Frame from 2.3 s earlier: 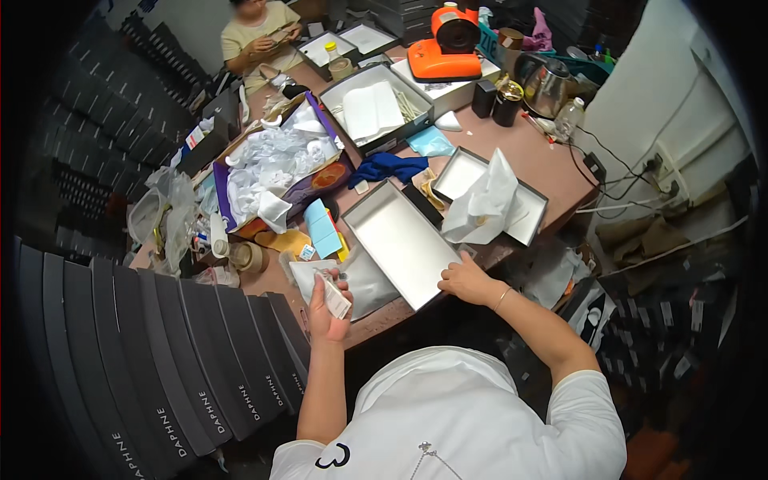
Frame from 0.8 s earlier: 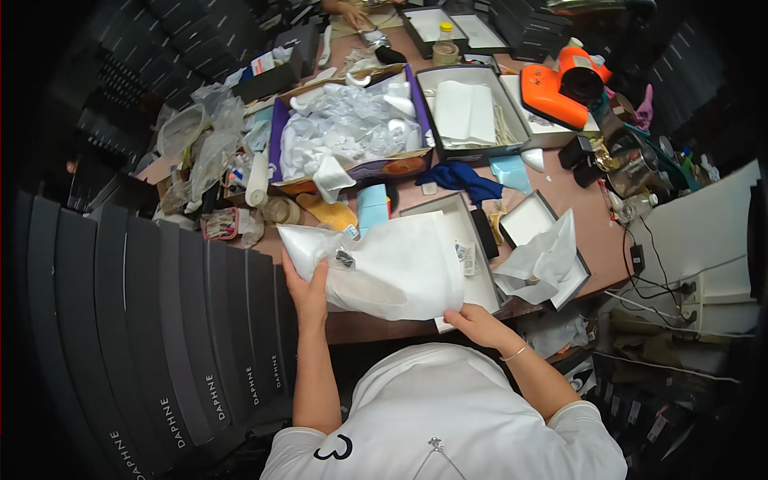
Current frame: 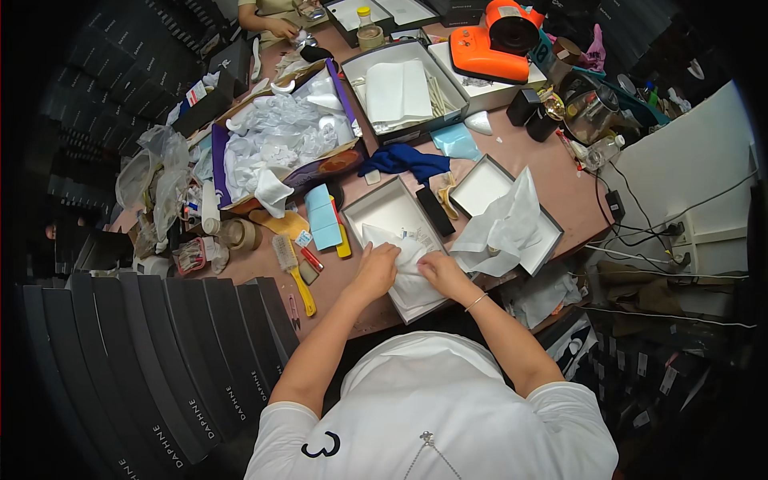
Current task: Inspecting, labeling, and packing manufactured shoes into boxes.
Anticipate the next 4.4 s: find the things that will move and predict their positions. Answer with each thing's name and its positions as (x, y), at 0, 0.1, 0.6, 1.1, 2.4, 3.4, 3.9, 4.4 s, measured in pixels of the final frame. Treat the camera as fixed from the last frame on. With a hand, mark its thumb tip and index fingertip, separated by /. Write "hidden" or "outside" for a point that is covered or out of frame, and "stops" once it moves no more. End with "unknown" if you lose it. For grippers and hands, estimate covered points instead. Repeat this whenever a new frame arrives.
gray shoebox base with white interior: (396, 240) (396, 240) (396, 240) (396, 240) (396, 240) (396, 240) (396, 240) (356, 294)
gray shoebox lid with white logo: (504, 214) (504, 214) (504, 214) (504, 214) (504, 214) (504, 214) (511, 209) (405, 263)
shoe in white dust bag: (406, 266) (409, 266) (418, 268) (419, 266) (423, 281) (423, 281) (423, 281) hidden
shoe in white dust bag: (502, 228) (502, 228) (502, 228) (502, 228) (500, 227) (401, 226) (393, 254) hidden
left hand: (391, 267)/(397, 251) (394, 248)/(395, 236) (411, 256)/(407, 253) (384, 217)/(398, 211) (468, 250)/(471, 232) (386, 227)/(372, 214) (415, 273)/(388, 256) (351, 274)/(348, 264)
right hand: (420, 273)/(419, 260) (435, 263)/(437, 257) (458, 253)/(458, 256) (445, 270)/(446, 267) (501, 240)/(501, 216) (406, 276)/(405, 242) (517, 251)/(519, 243) (438, 279)/(439, 270)

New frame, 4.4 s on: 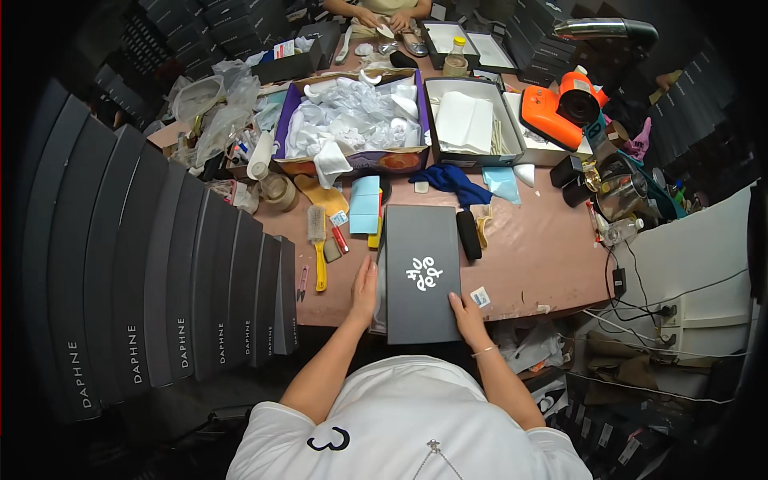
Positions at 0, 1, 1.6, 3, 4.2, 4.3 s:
gray shoebox base with white interior: (384, 278) (421, 322) (503, 330) hidden (545, 265) (545, 265)
gray shoebox lid with white logo: (422, 274) (409, 260) (490, 242) hidden (571, 255) (571, 255)
left hand: (374, 265)/(371, 257) (372, 275)/(394, 281) (485, 310)/(447, 264) (374, 347)/(364, 327) (374, 290)/(387, 288) (380, 285)/(391, 283)
right hand: (452, 295)/(452, 289) (475, 288)/(445, 283) (545, 293)/(520, 279) (271, 204)/(232, 139) (455, 341)/(451, 320) (456, 326)/(462, 298)

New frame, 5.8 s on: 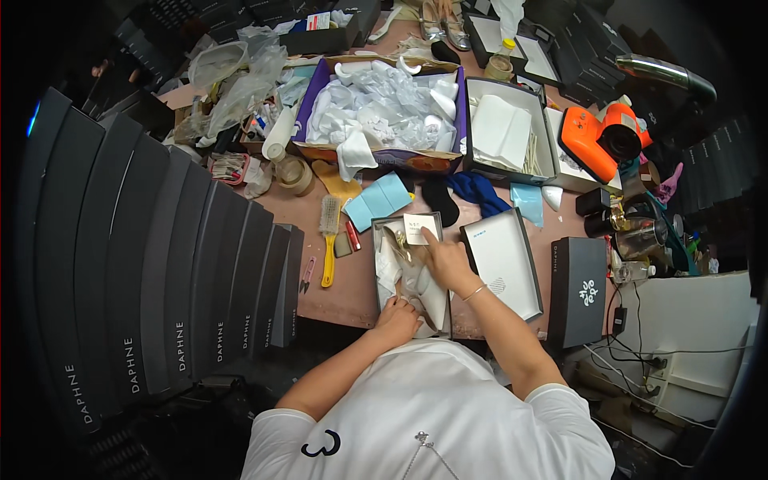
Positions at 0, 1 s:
small white card: (420, 229) (439, 264)
cream pointed-toe shoe: (388, 274) (375, 289)
left hand: (418, 322)/(414, 317) (363, 291)/(374, 280)
right hand: (429, 255)/(425, 231) (452, 275)/(450, 274)

